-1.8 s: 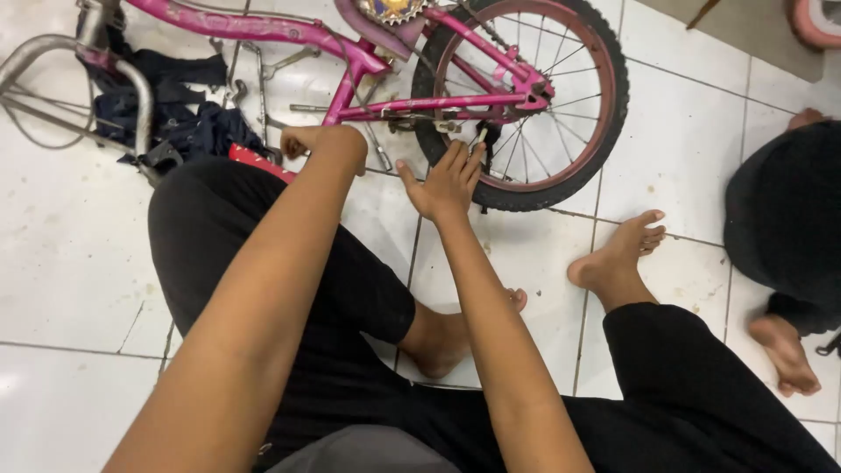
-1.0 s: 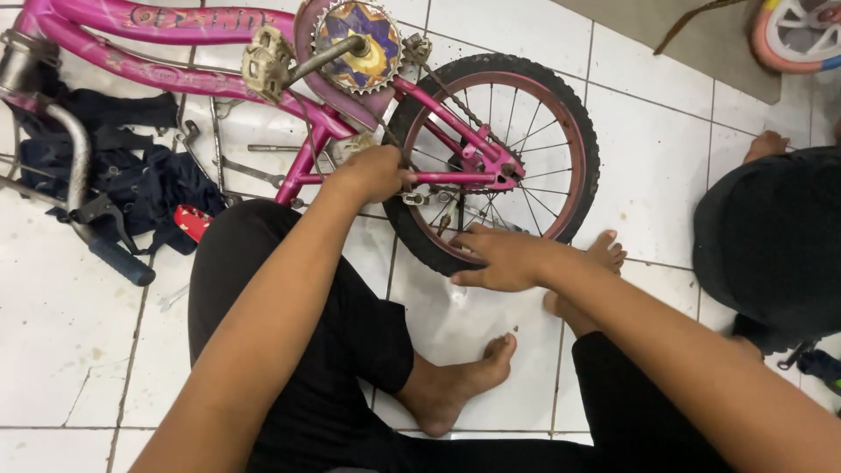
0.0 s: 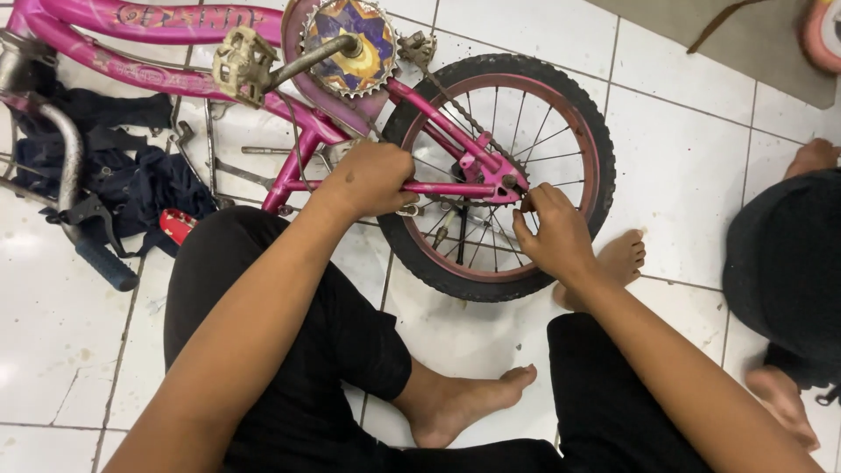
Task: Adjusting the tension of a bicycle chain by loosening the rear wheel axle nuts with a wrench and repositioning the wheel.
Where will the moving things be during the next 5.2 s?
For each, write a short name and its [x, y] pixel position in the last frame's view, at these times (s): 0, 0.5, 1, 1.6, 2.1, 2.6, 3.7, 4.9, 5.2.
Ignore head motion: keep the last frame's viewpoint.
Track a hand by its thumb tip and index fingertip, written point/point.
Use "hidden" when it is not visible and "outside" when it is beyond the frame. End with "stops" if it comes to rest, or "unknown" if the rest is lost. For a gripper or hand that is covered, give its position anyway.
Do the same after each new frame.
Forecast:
pink child's bicycle: [317, 125] [326, 125] [330, 131] [327, 135] [318, 134] [326, 127] [333, 137] stops
silver double-ended ring wrench: [485, 225] [485, 225] [485, 225] [505, 239] [511, 253] [712, 248] [589, 216] [588, 172] [593, 172]
left hand: [409, 195]/[392, 189] [428, 197]/[436, 180] [461, 203]/[459, 183] [452, 198]/[445, 184] [451, 200]/[447, 178] [488, 177]/[489, 163] [512, 198]/[519, 181] [508, 200]/[509, 181] [510, 198]/[511, 179]
right hand: [517, 215]/[525, 215] [527, 218]/[528, 215] [503, 189]/[503, 176] [545, 256]/[548, 236] [538, 273]/[537, 272] [669, 265]/[653, 285] [572, 218]/[567, 205] [568, 178]/[566, 176] [570, 176]/[568, 172]

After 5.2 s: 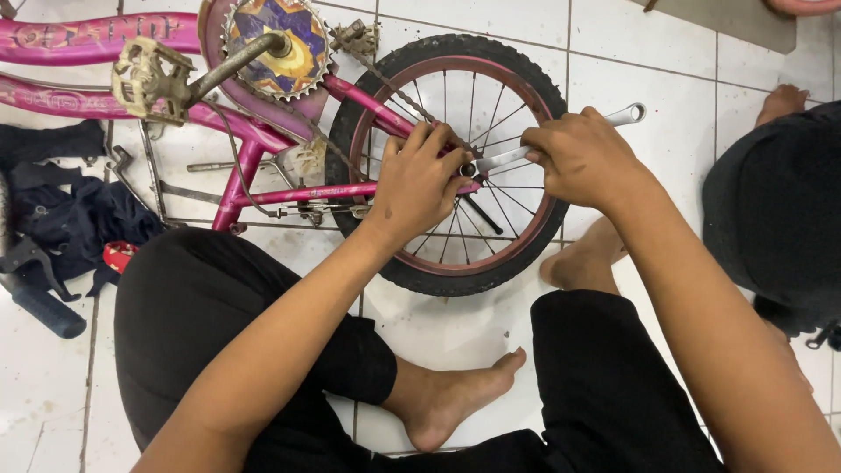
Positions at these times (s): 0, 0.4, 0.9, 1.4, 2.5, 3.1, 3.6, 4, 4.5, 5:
pink child's bicycle: [258, 135] [260, 139] [260, 136] [258, 130] [245, 133] [241, 124] [244, 130] [256, 130] [255, 130] [260, 140]
silver double-ended ring wrench: [553, 142] [555, 144] [553, 143] [556, 134] [471, 89] [513, 67] [545, 140] [547, 149] [537, 125] [439, 88]
left hand: [468, 180]/[467, 159] [480, 178]/[455, 119] [480, 176]/[450, 111] [479, 171]/[460, 123] [483, 195]/[435, 117] [463, 163]/[456, 150] [474, 175]/[471, 163] [459, 183]/[464, 154] [458, 182]/[457, 167] [397, 98]/[368, 42]
right hand: [528, 149]/[527, 145] [512, 162]/[541, 154] [505, 158]/[544, 150] [612, 83]/[668, 80] [440, 16]/[444, 19] outside [576, 113]/[573, 111] [580, 131]/[580, 130] [557, 100]/[578, 82] [433, 106]/[426, 53]

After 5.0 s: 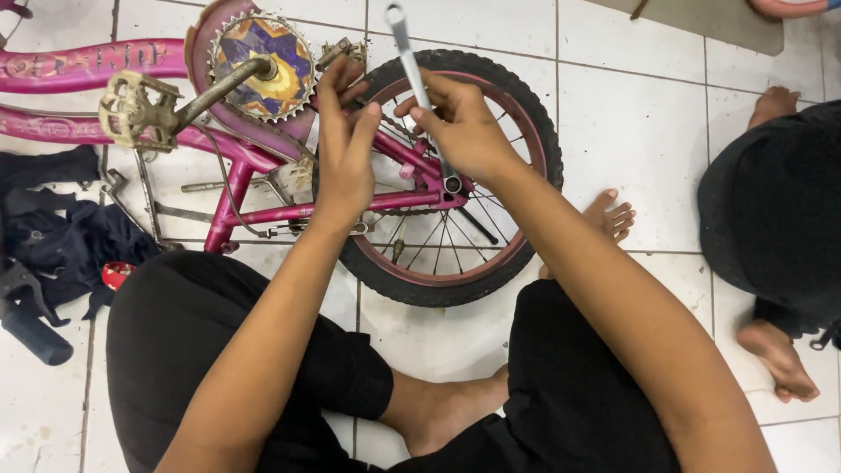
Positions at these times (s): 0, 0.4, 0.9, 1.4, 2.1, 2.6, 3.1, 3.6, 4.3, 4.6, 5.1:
pink child's bicycle: [247, 156] [247, 156] [243, 149] [245, 149] [243, 150] [244, 152] [235, 148] [240, 153] [230, 150] stops
silver double-ended ring wrench: [422, 99] [417, 94] [539, 134] [531, 141] [522, 139] [522, 141] [526, 147] [487, 107] [386, 108] [494, 101] [544, 143]
left hand: [378, 111]/[348, 58] [382, 114]/[372, 50] [448, 187]/[461, 155] [443, 191]/[447, 171] [444, 189]/[445, 172] [442, 188]/[445, 172] [442, 186]/[443, 172] [416, 174]/[433, 154] [365, 127]/[365, 102] [409, 107]/[413, 163] [443, 170]/[446, 159]
right hand: [417, 117]/[408, 66] [417, 110]/[405, 83] [542, 119]/[554, 118] [527, 130]/[545, 127] [513, 129]/[531, 130] [507, 133]/[524, 135] [506, 139]/[525, 138] [473, 111]/[483, 92] [398, 126]/[388, 122] [480, 102]/[480, 98] [537, 129]/[551, 131]

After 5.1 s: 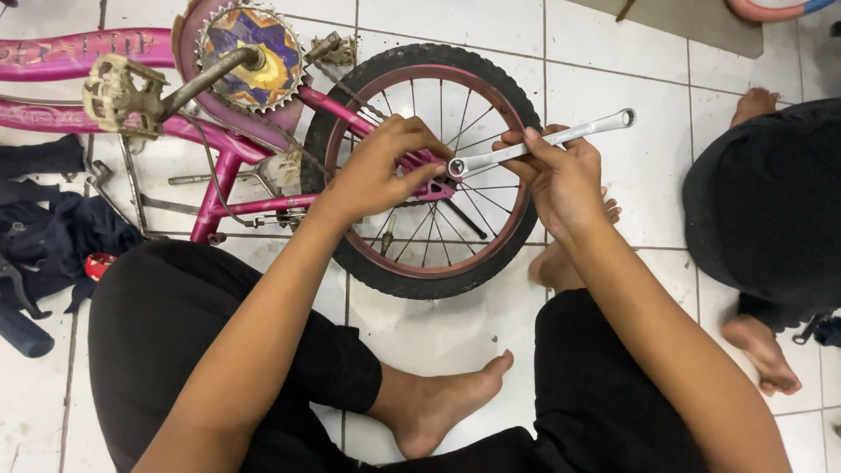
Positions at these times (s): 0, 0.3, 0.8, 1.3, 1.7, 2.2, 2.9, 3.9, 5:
silver double-ended ring wrench: [541, 143] [531, 147] [518, 144] [468, 94] [359, 132] [488, 113] [524, 160] [511, 159] [506, 163]
left hand: [442, 170]/[445, 159] [435, 180]/[439, 169] [435, 192]/[438, 180] [407, 125]/[407, 90] [293, 70]/[297, 32] [397, 152]/[412, 102] [452, 189]/[452, 155] [443, 188]/[461, 156] [445, 194]/[466, 148]
right hand: [535, 129]/[549, 132] [516, 137]/[532, 138] [504, 136]/[516, 133] [455, 107]/[456, 82] [396, 156]/[368, 130] [482, 126]/[476, 117] [493, 165]/[494, 167] [489, 160]/[488, 169] [480, 163]/[481, 170]

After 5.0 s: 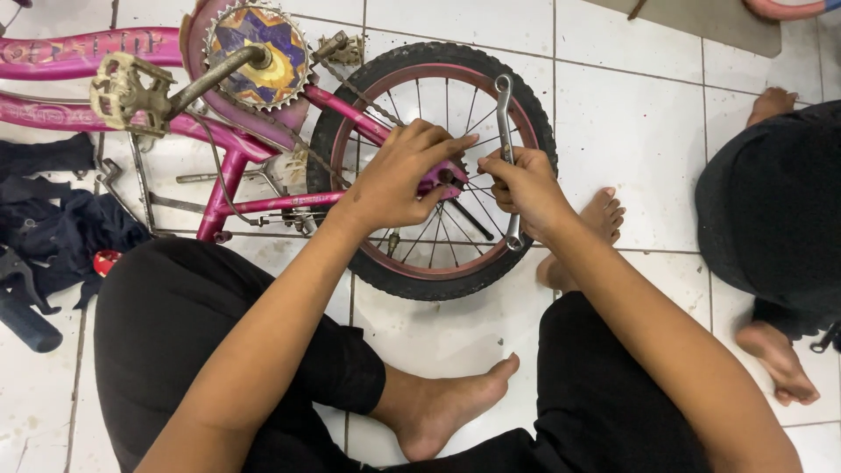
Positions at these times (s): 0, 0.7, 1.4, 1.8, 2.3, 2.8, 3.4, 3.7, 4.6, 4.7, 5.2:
left hand: [447, 193]/[468, 147] [445, 190]/[460, 149] [448, 191]/[455, 158] [447, 191]/[459, 153] [447, 190]/[467, 134] [443, 186]/[467, 153] [448, 190]/[461, 152] [447, 189]/[466, 156] [449, 193]/[463, 152] [450, 196]/[466, 146] [447, 193]/[472, 138]

